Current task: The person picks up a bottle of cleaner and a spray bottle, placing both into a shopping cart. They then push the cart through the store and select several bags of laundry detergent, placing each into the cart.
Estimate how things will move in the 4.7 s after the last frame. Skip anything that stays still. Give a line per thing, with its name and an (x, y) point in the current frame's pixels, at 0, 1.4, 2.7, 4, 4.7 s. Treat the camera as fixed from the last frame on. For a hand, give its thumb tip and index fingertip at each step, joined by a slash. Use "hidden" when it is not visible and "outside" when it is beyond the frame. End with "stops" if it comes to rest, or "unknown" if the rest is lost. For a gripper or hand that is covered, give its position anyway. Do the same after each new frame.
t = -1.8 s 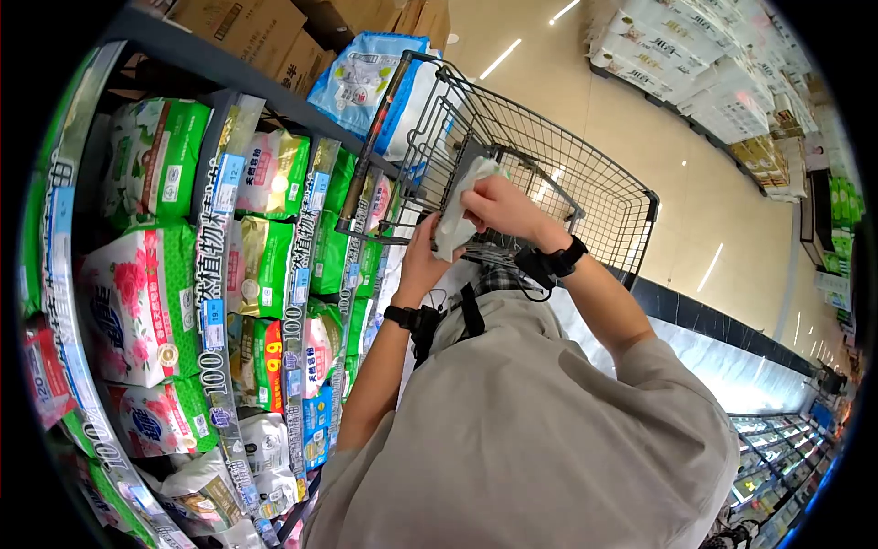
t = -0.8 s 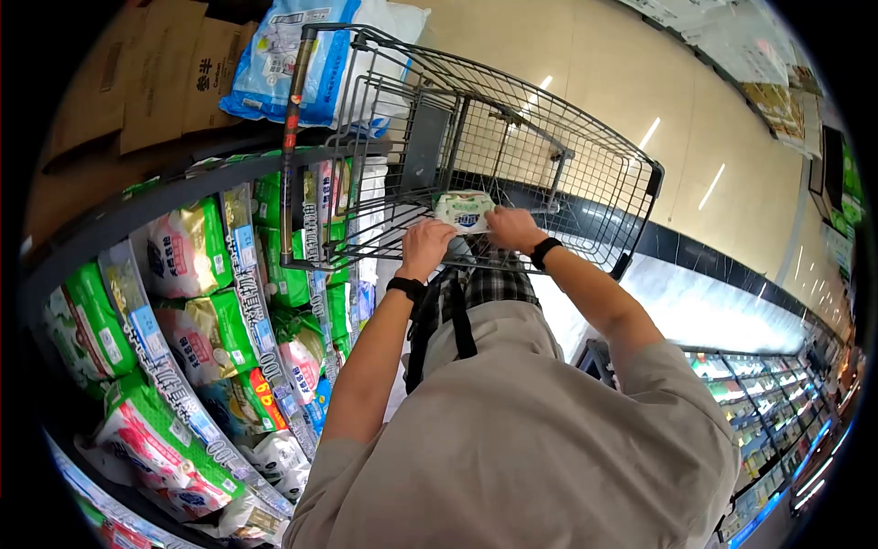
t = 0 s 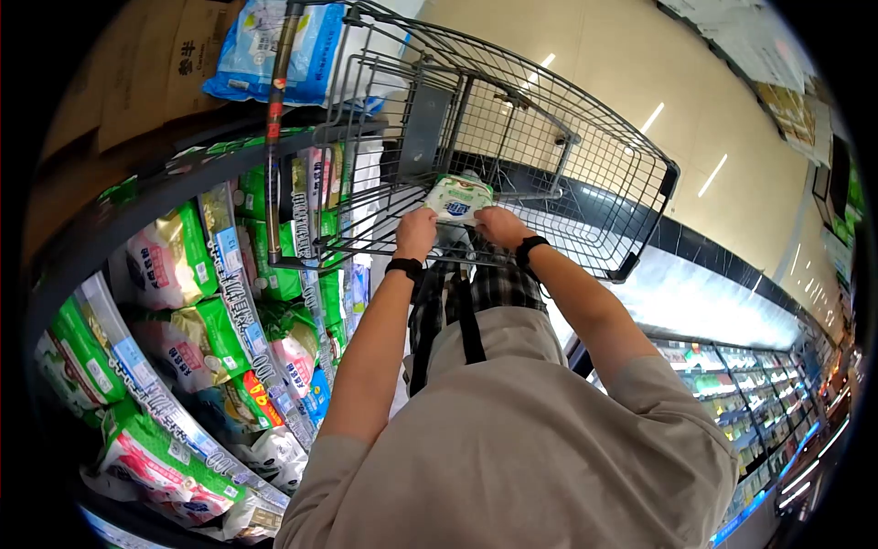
small green and white detergent bag: (458, 200) hidden hidden hidden (450, 218)
large rose-print detergent bag: (162, 469) (162, 469) (188, 515) (358, 388) (497, 187)
left hand: (434, 214)/(434, 214) (201, 516)/(196, 505) outside/(218, 544) (282, 366)/(269, 353) (441, 197)/(442, 191)
right hand: (477, 225)/(478, 217) (136, 471)/(125, 451) (142, 508)/(131, 490) (372, 439)/(383, 416) (551, 162)/(530, 175)

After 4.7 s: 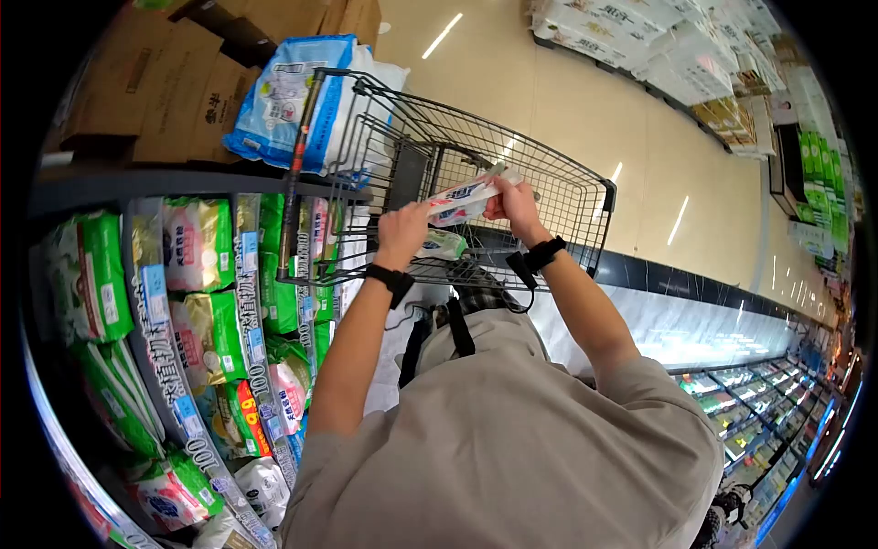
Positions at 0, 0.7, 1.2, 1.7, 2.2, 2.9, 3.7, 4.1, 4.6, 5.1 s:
large rose-print detergent bag: (464, 200) (447, 224) (443, 228) (446, 205) stops
small rose-print detergent bag: (176, 491) (176, 491) (176, 491) (176, 491) (176, 491) (180, 487) (197, 509) (257, 477) (341, 408) (430, 206)
left hand: (423, 211)/(424, 208) (412, 217)/(412, 215) (404, 231)/(404, 230) (391, 275)/(387, 259) (246, 391)/(232, 381) (185, 529)/(189, 528) outside (264, 519)/(267, 517) (301, 429)/(295, 423) (417, 243)/(408, 242)
right hand: (500, 175)/(486, 187) (462, 236)/(457, 244) (460, 236)/(455, 251) (475, 224)/(476, 237) (244, 329)/(263, 337) (158, 496)/(153, 471) (180, 514)/(187, 505) (209, 487)/(193, 458) (303, 443)/(336, 433) (433, 188)/(435, 205)

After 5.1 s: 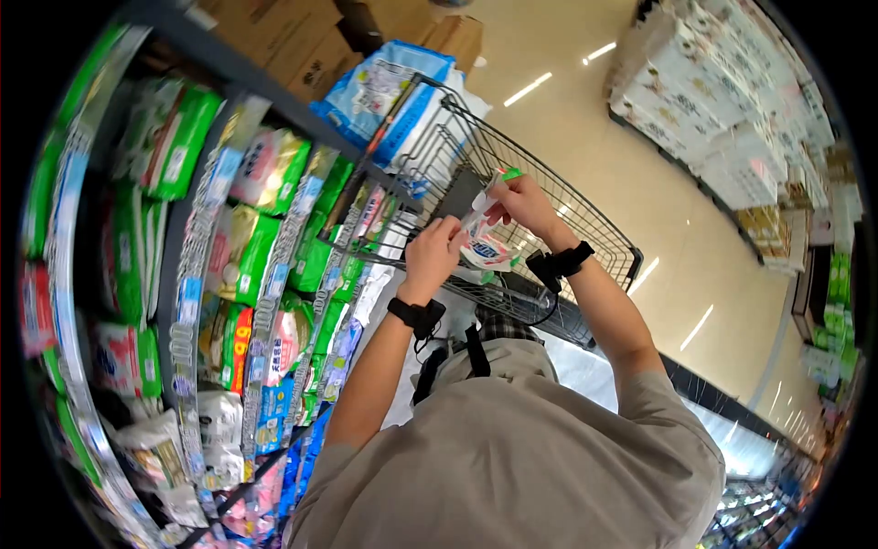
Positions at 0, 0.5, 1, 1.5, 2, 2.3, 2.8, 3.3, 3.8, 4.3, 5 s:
small rose-print detergent bag: (483, 209) (490, 241) (481, 255) stops
sage green floral detergent pouch: (158, 460) (158, 460) (158, 460) (158, 460) (158, 460) (158, 460) (154, 457) (152, 463) (160, 455) (223, 413) (388, 375)
left hand: (463, 231)/(456, 228) (483, 196)/(487, 195) (466, 217)/(470, 213) (437, 268)/(439, 255) (292, 363)/(283, 352) (215, 436)/(206, 432) (166, 491)/(168, 489) (157, 491)/(157, 485) (163, 499)/(158, 490) (211, 473)/(204, 460) (331, 384)/(324, 373)
right hand: (492, 187)/(489, 203) (524, 211)/(514, 220) (501, 232)/(496, 241) (508, 236)/(505, 250) (305, 342)/(320, 352) (208, 411)/(222, 411) (168, 457)/(144, 426) (160, 471)/(134, 438) (178, 474)/(151, 448) (288, 463)/(252, 428) (367, 398)/(398, 383)

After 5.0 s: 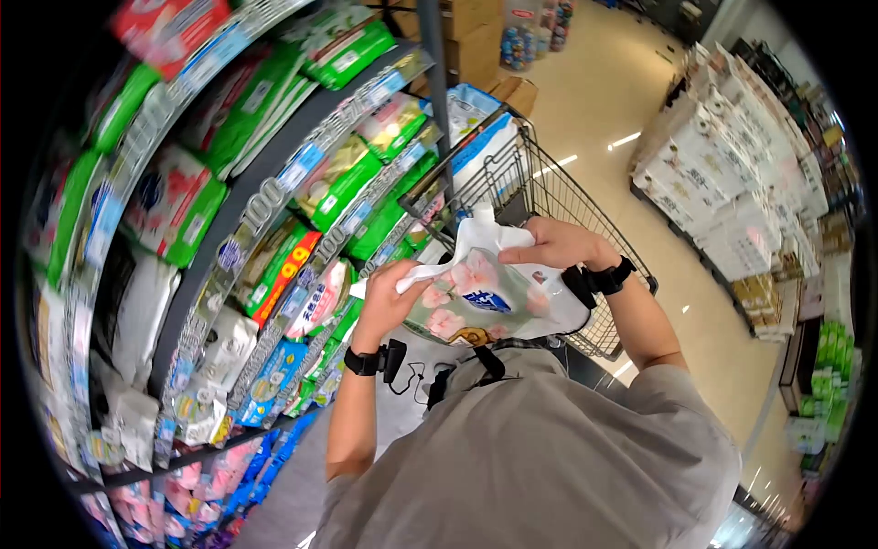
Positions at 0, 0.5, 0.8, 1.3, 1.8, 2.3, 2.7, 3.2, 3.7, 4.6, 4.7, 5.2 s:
sage green floral detergent pouch: (480, 291) (555, 219) (575, 207) (571, 207) (538, 246) (544, 232) (536, 251) stops
left hand: (428, 280)/(424, 268) (548, 245)/(542, 223) (560, 182)/(561, 180) (580, 159)/(582, 157) (537, 209)/(537, 211) (543, 192)/(542, 192) (531, 227)/(535, 213) (493, 302)/(493, 292) (407, 426)/(402, 423) (375, 477)/(377, 476) (347, 467)/(349, 466) (295, 418)/(295, 416)
right hand: (504, 255)/(517, 265) (580, 174)/(576, 190) (617, 175)/(604, 186) (622, 188)/(612, 201) (567, 240)/(563, 249) (581, 209)/(574, 222) (570, 239)/(561, 257) (539, 290)/(545, 306) (536, 322)/(545, 308) (492, 347)/(497, 355) (496, 351)/(506, 355) (481, 384)/(488, 384)

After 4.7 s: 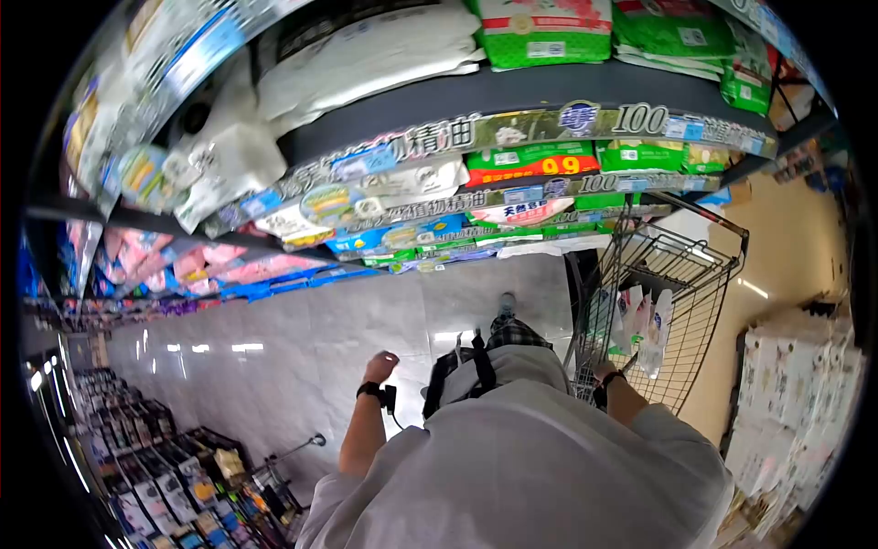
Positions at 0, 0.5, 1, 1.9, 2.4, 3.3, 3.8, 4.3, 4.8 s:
white 720 detergent pouch: (226, 158) (226, 158) (226, 158) (226, 158) (226, 158) (226, 158) (214, 152) (211, 188) (303, 285)
left hand: (395, 356)/(396, 355) (390, 279)/(389, 276) (340, 310)/(337, 311) (359, 378)/(358, 371) (321, 350)/(323, 342) (194, 244)/(163, 228) (162, 228)/(158, 218) (132, 270)/(130, 260) (225, 319)/(243, 298)
right hand: (593, 368)/(596, 377) (570, 386)/(571, 390) (528, 417)/(534, 412) (491, 433)/(498, 434) (489, 423)/(502, 426) (219, 180)/(255, 133) (230, 134)/(233, 124) (245, 200)/(249, 178) (325, 382)/(340, 342)

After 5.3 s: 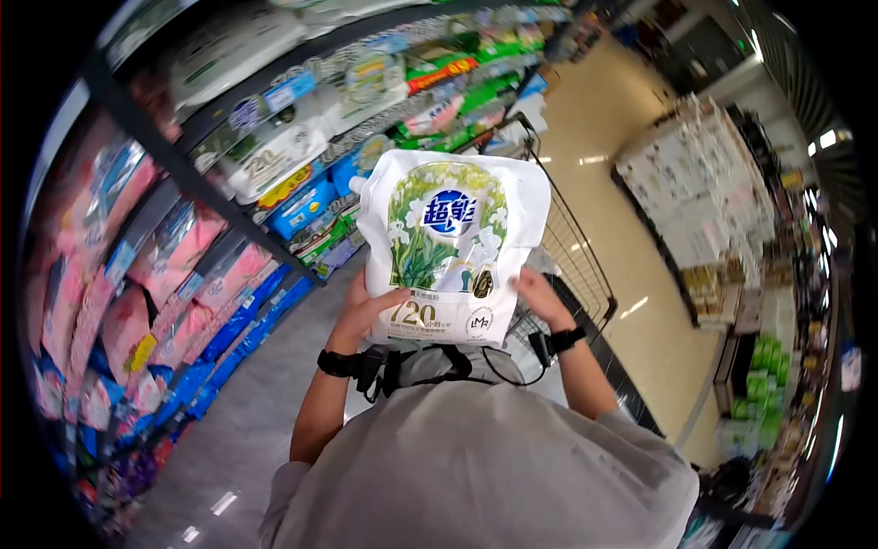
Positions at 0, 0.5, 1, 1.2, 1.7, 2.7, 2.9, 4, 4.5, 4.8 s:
white 720 detergent pouch: (446, 247) (561, 253) (629, 263) (619, 273) (575, 300) (550, 320) (539, 320) hidden hidden hidden
left hand: (406, 289)/(399, 258) (542, 266)/(531, 240) (591, 256)/(588, 216) (597, 260)/(615, 230) (565, 281)/(568, 280) (541, 302)/(546, 299) (518, 294)/(519, 286) (237, 365)/(228, 359) (87, 259)/(75, 263) (88, 254)/(66, 261)
right hand: (510, 273)/(499, 274) (616, 252)/(611, 249) (660, 276)/(660, 265) (652, 290)/(652, 284) (601, 323)/(597, 322) (574, 340)/(571, 343) (563, 331)/(566, 328) (244, 352)/(231, 344) (128, 209)/(121, 177) (132, 218)/(132, 188)

